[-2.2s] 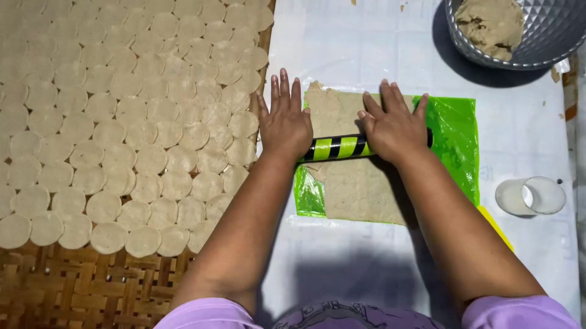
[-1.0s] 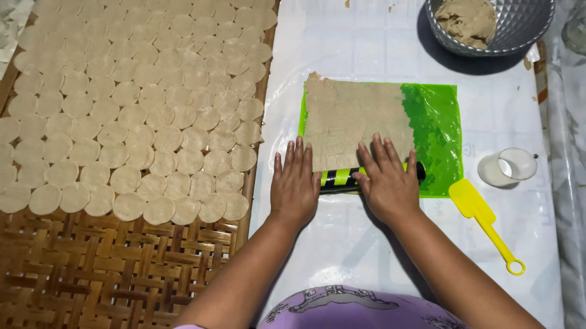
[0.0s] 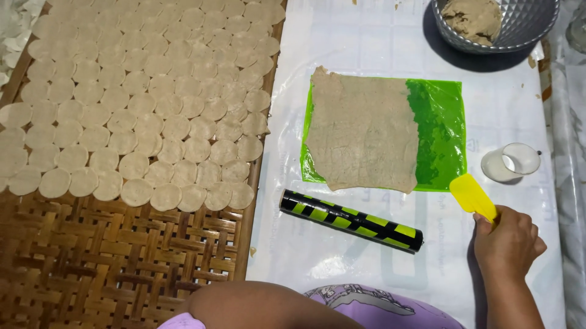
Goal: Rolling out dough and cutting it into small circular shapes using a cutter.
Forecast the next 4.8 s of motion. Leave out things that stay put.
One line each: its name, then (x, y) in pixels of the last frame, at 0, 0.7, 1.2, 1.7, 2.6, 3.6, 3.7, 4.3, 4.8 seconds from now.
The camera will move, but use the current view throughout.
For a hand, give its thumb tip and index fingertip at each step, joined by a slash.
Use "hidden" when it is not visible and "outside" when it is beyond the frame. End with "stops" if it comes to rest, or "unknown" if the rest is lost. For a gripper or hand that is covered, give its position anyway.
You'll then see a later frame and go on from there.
green and black striped rolling pin: (351, 221) (358, 226) (359, 137) (340, 94) (324, 107) (348, 192) (345, 200) (296, 129) (291, 132)
yellow plastic spatula: (488, 212) (461, 158) (456, 168) (456, 168) (456, 168) (456, 168) (456, 168) (441, 168) (368, 187)
left hand: (467, 309)/(477, 270) (328, 204)/(326, 182) (319, 153)/(319, 124) (310, 84)/(301, 61) (281, 51)/(262, 30) (318, 212)/(309, 180) (317, 218)/(307, 188) (293, 173)/(271, 150) (287, 175)/(279, 157)
right hand: (479, 219)/(496, 212) (447, 161)/(458, 148) (371, 156)/(366, 126) (343, 83)/(356, 62) (347, 128)/(355, 104) (360, 220)/(372, 183) (381, 204)/(379, 187) (431, 165)/(445, 148) (349, 192)/(347, 188)

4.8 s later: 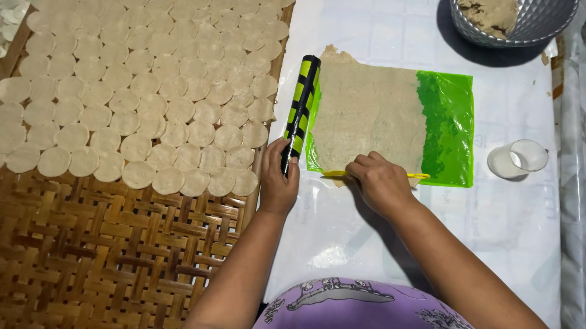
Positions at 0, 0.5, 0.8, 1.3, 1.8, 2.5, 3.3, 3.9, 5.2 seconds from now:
green and black striped rolling pin: (299, 116) (296, 112) (294, 110) (289, 112) (288, 111) (288, 113) (288, 109) (285, 111) (286, 115)
yellow plastic spatula: (374, 175) (459, 181) (425, 93) (357, 48) (417, 59) (354, 24) (350, 192) (435, 188) (336, 141)
thin beige dough scraps: hidden hidden hidden (326, 32) (326, 32) (333, 27) (373, 119) (405, 191) (313, 144)
left hand: (293, 159)/(286, 140) (292, 162)/(300, 147) (290, 159)/(297, 141) (292, 158)/(293, 140) (291, 159)/(292, 140) (290, 160)/(292, 142) stops
right hand: (354, 178)/(353, 174) (431, 181)/(427, 175) (404, 95)/(402, 90) (337, 53)/(337, 47) (396, 62)/(394, 56) (339, 48)/(348, 32) (347, 192)/(338, 174) (408, 193)/(413, 202) (323, 146)/(334, 147)

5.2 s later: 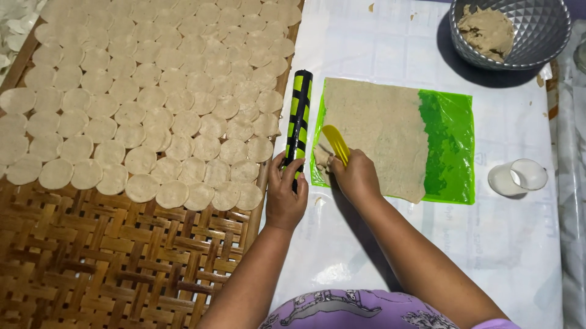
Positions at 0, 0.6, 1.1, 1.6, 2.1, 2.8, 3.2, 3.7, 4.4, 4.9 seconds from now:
green and black striped rolling pin: (297, 130) (297, 129) (298, 129) (350, 150) (348, 165) (353, 156) (354, 169) (354, 166) (353, 138) (455, 179)
yellow plastic spatula: (344, 156) (330, 163) (412, 221) (418, 227) stops
left hand: (302, 176)/(302, 159) (301, 176)/(302, 159) (308, 171)/(277, 148) (301, 172)/(309, 147) (317, 155)/(311, 133) (315, 139)/(309, 118) (321, 151)/(314, 123) (315, 170)/(315, 144) (326, 114)/(319, 87) (399, 229)/(401, 191)
right hand: (332, 161)/(342, 162) (326, 172)/(331, 166) (389, 225)/(406, 202) (370, 176)/(367, 134) (348, 171)/(363, 141) (363, 144)/(374, 119) (366, 163)/(372, 135) (370, 184)/(366, 154) (361, 136)/(370, 108) (460, 221)/(486, 197)

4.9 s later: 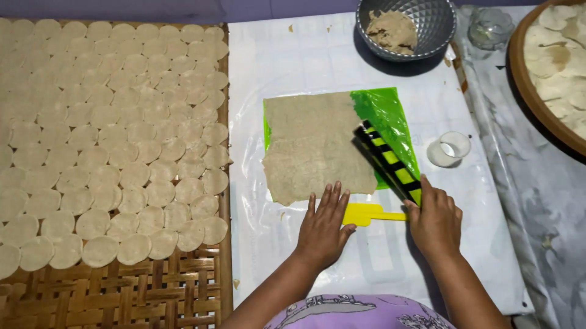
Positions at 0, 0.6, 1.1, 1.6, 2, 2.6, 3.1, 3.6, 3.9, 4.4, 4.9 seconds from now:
green and black striped rolling pin: (392, 167) (465, 153) (461, 148) stops
yellow plastic spatula: (381, 215) (381, 215) (381, 215) (396, 215) (449, 79) (442, 45) (411, 66) (403, 69) (404, 67) (405, 53) (395, 38)
gray textured bowl: (406, 21) (406, 21) (406, 21) (406, 21) (406, 21) (407, 18) (409, 24) (415, 18) (415, 16) (376, 7) outside
clear round plastic cutter: (449, 149) (486, 132) (476, 115) stops
large lump of beige dough: (392, 31) (392, 31) (392, 31) (392, 31) (392, 31) (391, 33) (391, 34) (392, 26) (392, 24) (379, 19) (363, 30)
left hand: (354, 226)/(346, 191) (362, 226)/(352, 193) (371, 228)/(358, 195) (373, 233)/(356, 196) (351, 132)/(338, 110) (380, 52)/(363, 38) (374, 66)/(354, 42) (382, 65)/(361, 31) (379, 69)/(358, 34) (363, 56)/(328, 40) (330, 55)/(296, 44)
right hand: (406, 205)/(421, 177) (468, 186)/(498, 163) (445, 189)/(456, 171) (419, 213)/(408, 202) (450, 76)/(457, 75) (440, 37)/(436, 38) (410, 62)/(404, 58) (395, 53)/(392, 61) (395, 44)/(394, 49) (400, 24)/(398, 36) (396, 4)/(390, 16)

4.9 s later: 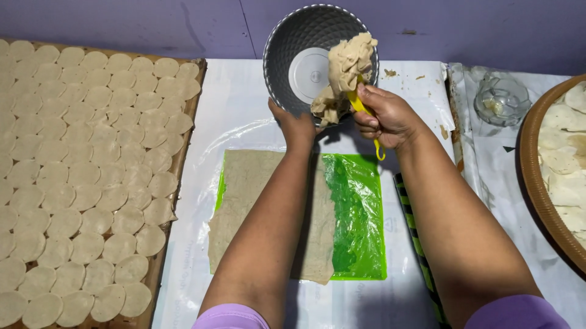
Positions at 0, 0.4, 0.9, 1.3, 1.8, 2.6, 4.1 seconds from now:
yellow plastic spatula: (363, 114) (391, 141) (361, 184) (333, 107) (398, 183) (509, 251) (503, 259)
gray textured bowl: (320, 64) (297, 87) (294, 83) (294, 87) (302, 90) (326, 87) (412, 86)
large lump of beige dough: (330, 102) (319, 109) (315, 104) (307, 103) (306, 76) (331, 75) (417, 76)
small lump of beige dough: (352, 60) (366, 98) (343, 173) (341, 175) (341, 175) (357, 181) hidden
left hand: (303, 115)/(268, 99) (287, 125)/(259, 114) (286, 121)/(259, 112) (285, 124)/(260, 115) (295, 126)/(273, 114) (360, 195)/(346, 159) (385, 117)/(381, 110)
right hand: (360, 86)/(353, 96) (385, 118)/(381, 129) (377, 199)/(358, 172) (331, 114)/(326, 106) (396, 194)/(400, 181) (498, 258)/(520, 245) (412, 281)/(433, 239)

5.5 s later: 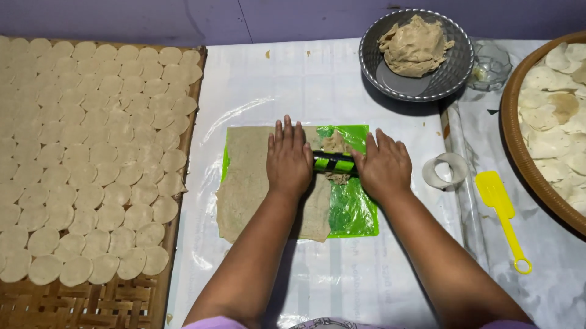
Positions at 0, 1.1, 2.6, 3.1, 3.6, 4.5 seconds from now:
green and black striped rolling pin: (337, 163) (340, 175) (338, 191) (327, 221) (339, 218) (324, 142)
left hand: (306, 144)/(296, 123) (303, 140)/(286, 111) (298, 150)/(278, 124) (290, 205)/(282, 178) (304, 240)/(298, 213) (291, 113)/(278, 94)
right hand: (355, 154)/(370, 142) (365, 138)/(370, 120) (367, 148)/(377, 127) (354, 207)/(364, 179) (379, 240)/(375, 211) (342, 107)/(348, 94)

